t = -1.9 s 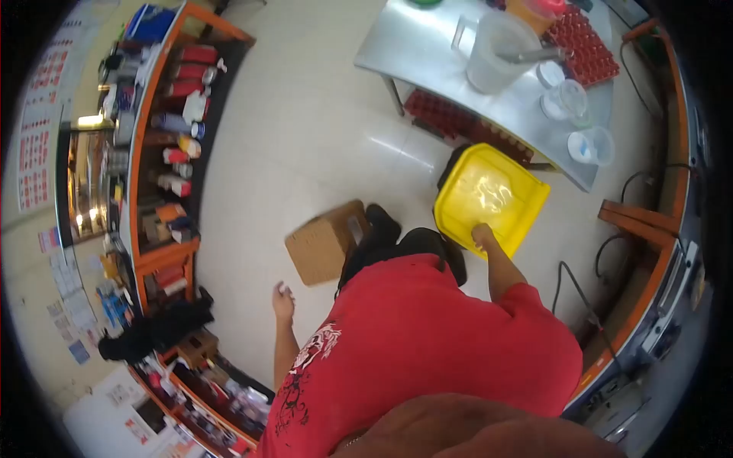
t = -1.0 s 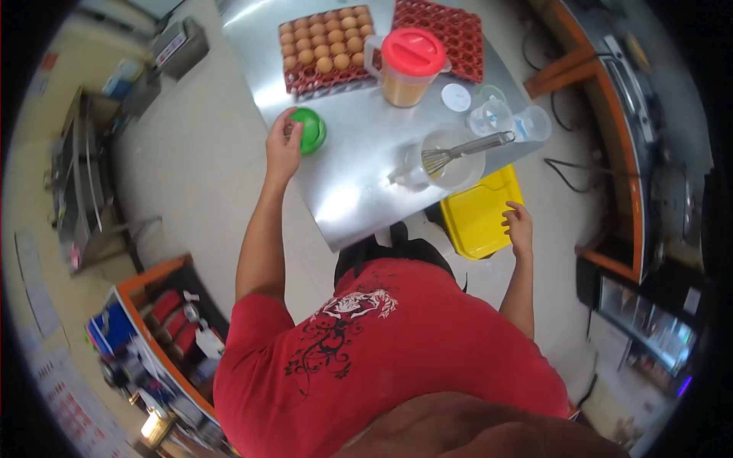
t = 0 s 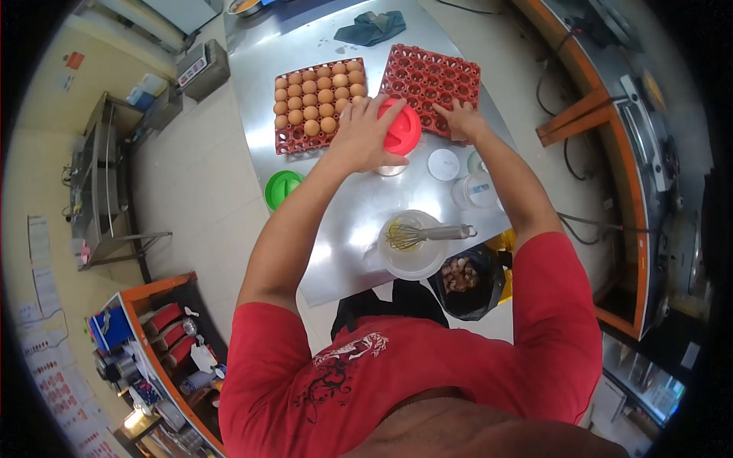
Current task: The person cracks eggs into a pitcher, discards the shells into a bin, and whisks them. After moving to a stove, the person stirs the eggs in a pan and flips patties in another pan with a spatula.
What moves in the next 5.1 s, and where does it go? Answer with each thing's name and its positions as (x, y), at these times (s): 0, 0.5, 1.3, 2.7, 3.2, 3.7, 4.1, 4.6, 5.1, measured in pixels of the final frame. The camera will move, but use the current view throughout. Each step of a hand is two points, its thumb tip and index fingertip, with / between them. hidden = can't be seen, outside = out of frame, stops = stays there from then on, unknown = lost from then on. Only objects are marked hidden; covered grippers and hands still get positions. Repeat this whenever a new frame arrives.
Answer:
green round lid: (283, 189) (283, 189) (283, 189) (286, 222) (325, 247) (329, 257) stops
pitcher with red lid: (395, 135) (403, 131) (413, 121) stops
empty red egg tray: (431, 88) (421, 74) (432, 67) stops
red tray of eggs: (318, 104) (318, 104) (324, 106) (330, 152) (330, 152) (330, 152) (336, 167) stops
left hand: (403, 163)/(402, 100) (418, 152)/(404, 96) (279, 110)/(270, 102) (300, 244)/(290, 229) (338, 256)/(331, 240) (365, 211)/(359, 194) (354, 220)/(355, 209) (338, 207)/(339, 193) (356, 207)/(348, 193)
right hand: (454, 133)/(435, 105) (461, 95)/(444, 73) (442, 286)/(454, 250) (430, 300)/(431, 292) (420, 300)/(422, 290) (481, 301)/(484, 289) (498, 250)/(493, 248) (479, 242)/(473, 235) (391, 182)/(378, 177)

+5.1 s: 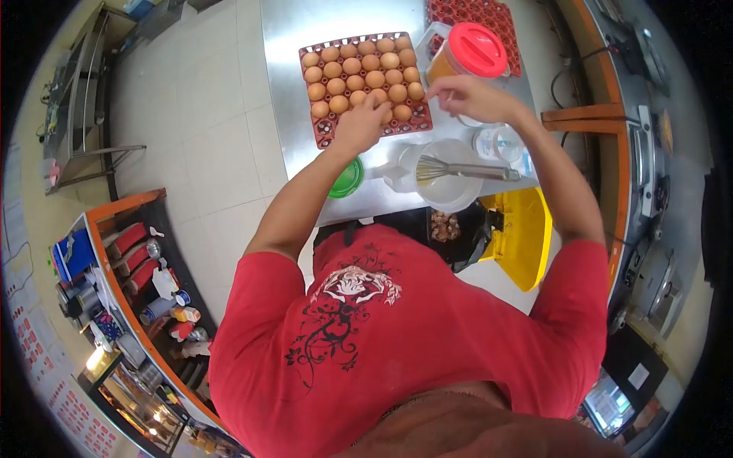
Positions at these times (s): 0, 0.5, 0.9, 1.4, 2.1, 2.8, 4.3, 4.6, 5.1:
brown egg: hidden (393, 92) (393, 92) (396, 92) (414, 77) (508, 205) (465, 186) (485, 224) hidden
brown egg: (416, 90) (412, 89) (409, 76) (424, 84) (443, 94) (519, 233) hidden hidden (502, 236)
brown egg: (384, 114) (327, 116) (296, 124) (311, 139) (362, 161) (436, 162) (454, 156) (444, 143) (438, 145)
brown egg: hidden (334, 139) (309, 149) (327, 170) (376, 195) (427, 198) hidden hidden hidden
left hand: (385, 126)/(382, 110) (323, 112)/(329, 111) (288, 118)/(299, 119) (322, 137)/(315, 126) (363, 154)/(363, 135) (444, 168)/(450, 146) (444, 185)/(460, 171) (448, 180)/(458, 158) (453, 166)/(452, 145)
right hand: (445, 107)/(431, 99) (404, 121)/(394, 111) (394, 66)/(397, 75) (401, 98)/(396, 89) (429, 74)/(411, 69) (499, 215)/(514, 193) (459, 200)/(465, 174) (481, 231)/(482, 207) (502, 240)/(499, 216)

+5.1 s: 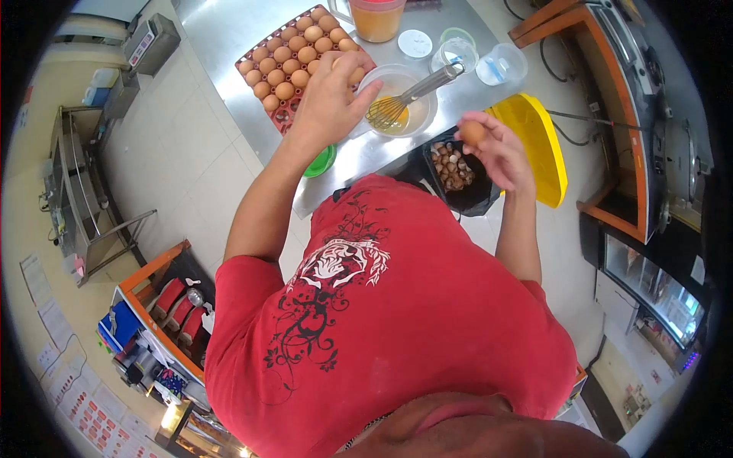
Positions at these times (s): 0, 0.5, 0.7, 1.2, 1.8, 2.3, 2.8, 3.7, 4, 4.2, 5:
brown egg: (473, 133) (441, 106) (425, 104) (412, 102) hidden hidden hidden hidden hidden hidden hidden
brown egg: (353, 71) (390, 79) (399, 82) (387, 82) (377, 87) (442, 104) (431, 105) (420, 98) hidden hidden hidden
brown egg: hidden hidden hidden hidden hidden (383, 105) hidden hidden hidden (431, 95) (412, 80)
left hand: (379, 83)/(367, 64) (410, 119)/(407, 88) (415, 121)/(416, 92) (396, 119)/(399, 95) (385, 94)/(384, 74) (409, 100)/(393, 83) (412, 116)/(428, 91) (398, 115)/(418, 83) (409, 107)/(433, 70) (428, 108)/(452, 59) (367, 38)/(420, 39)
right hand: (481, 141)/(468, 118) (434, 117)/(444, 92) (420, 114)/(423, 88) (412, 112)/(411, 85) (457, 144)/(458, 108) (437, 121)/(444, 86) (425, 116)/(427, 90) (413, 101)/(413, 81) (416, 95)/(408, 83) (444, 89)/(427, 80) (405, 96)/(410, 63)

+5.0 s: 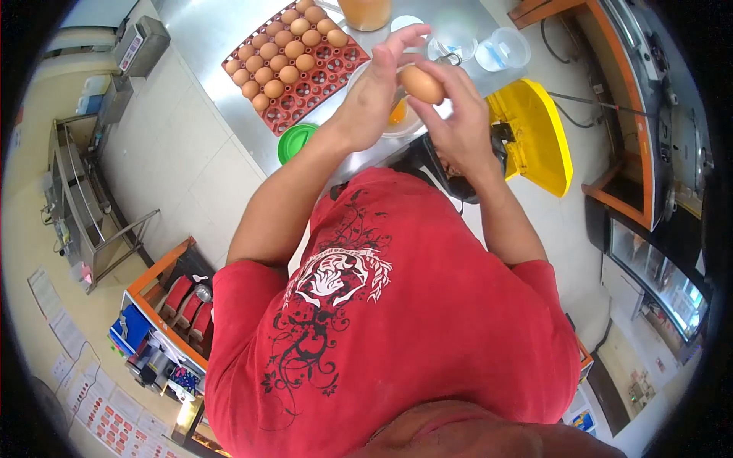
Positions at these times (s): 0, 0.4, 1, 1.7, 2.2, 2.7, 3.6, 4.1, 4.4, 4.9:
brown egg: (421, 84) (436, 102) (415, 94) (462, 144) hidden hidden hidden hidden hidden hidden
brown egg: hidden hidden hidden hidden hidden hidden (308, 64) (314, 46) (451, 102) (429, 102)
brown egg: hidden hidden hidden (333, 39) (333, 39) (347, 38) (350, 53) (357, 80) (472, 128) hidden
brown egg: hidden hidden hidden hidden (273, 90) (273, 90) (225, 98) (218, 95) (295, 73) (391, 76)
brown egg: hidden hidden hidden hidden (253, 103) (242, 106) (239, 119) (236, 121) (304, 114) hidden
left hand: (368, 42)/(430, 36) (387, 84)/(394, 63) (400, 104)/(421, 82) (266, 86)/(255, 67) (267, 105)/(259, 90) (247, 94)/(251, 94) (218, 99)/(229, 92) (208, 92)/(212, 79) (307, 76)/(299, 53) (406, 117)/(410, 89)
right hand: (413, 102)/(419, 65) (435, 117)/(437, 86) (410, 103)/(408, 69) (491, 140)/(494, 118) (311, 46)/(322, 33) (334, 37)/(339, 32) (299, 57)/(310, 45) (321, 33)/(307, 39) (442, 118)/(449, 85) (428, 118)/(432, 86)

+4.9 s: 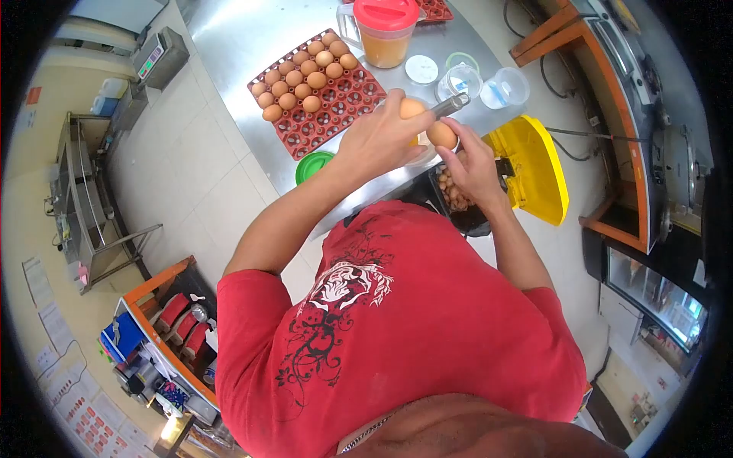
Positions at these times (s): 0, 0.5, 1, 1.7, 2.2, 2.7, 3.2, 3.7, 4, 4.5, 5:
brown egg: (442, 134) (421, 131) (424, 134) hidden hidden hidden hidden hidden hidden hidden hidden
brown egg: hidden hidden hidden (477, 172) (446, 137) (425, 130) (438, 141) hidden hidden hidden hidden
brown egg: (411, 110) (400, 106) (412, 107) (355, 90) (407, 109) (404, 110) (411, 112) (442, 133) (445, 139) (426, 127) (455, 150)
left hand: (422, 146)/(427, 122) (410, 145)/(414, 121) (412, 148)/(425, 121) (399, 125)/(381, 87) (424, 149)/(424, 118) (410, 145)/(417, 118) (416, 145)/(427, 120) (451, 147)/(439, 131) (428, 132)/(427, 103) (410, 138)/(431, 114) (414, 136)/(419, 105)
right hand: (441, 148)/(445, 120) (422, 139)/(423, 116) (423, 140)/(423, 127) (485, 171)/(473, 156) (443, 148)/(450, 122) (423, 143)/(425, 113) (430, 152)/(433, 126) (438, 156)/(441, 118) (438, 154)/(444, 123) (419, 134)/(424, 112) (449, 160)/(448, 135)

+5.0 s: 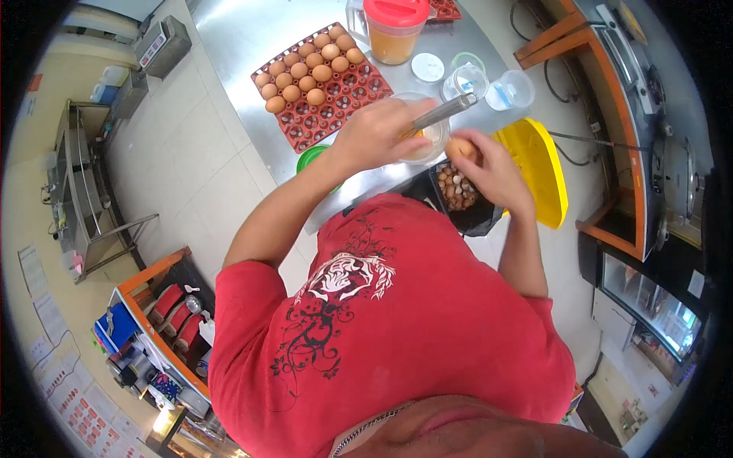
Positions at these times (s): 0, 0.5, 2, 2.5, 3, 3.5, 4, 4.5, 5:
brown egg: hidden hidden hidden hidden hidden (305, 60) (447, 121) (453, 135) (430, 127)
brown egg: (316, 96) (316, 96) (316, 96) (308, 100) (323, 79) (370, 106) (453, 165) hidden hidden
brown egg: hidden hidden hidden (290, 94) (287, 91) (262, 85) (312, 87) (417, 113) (410, 99)
brown egg: (275, 104) (275, 104) (267, 106) (249, 111) (248, 110) (246, 108) (298, 122) (431, 143) hidden
left hand: (422, 135)/(429, 104) (445, 122)/(458, 98) (290, 102)/(282, 83) (255, 102)/(257, 99) (299, 102)/(290, 84) (254, 82)/(268, 79) (315, 84)/(320, 65) (429, 151)/(435, 121) (413, 142)/(424, 111)
right hand: (456, 160)/(455, 135) (442, 151)/(450, 116) (470, 165)/(457, 137) (305, 96)/(314, 82) (321, 62)/(318, 63) (300, 57)/(309, 47) (440, 130)/(454, 100) (449, 146)/(457, 121) (425, 134)/(428, 114)

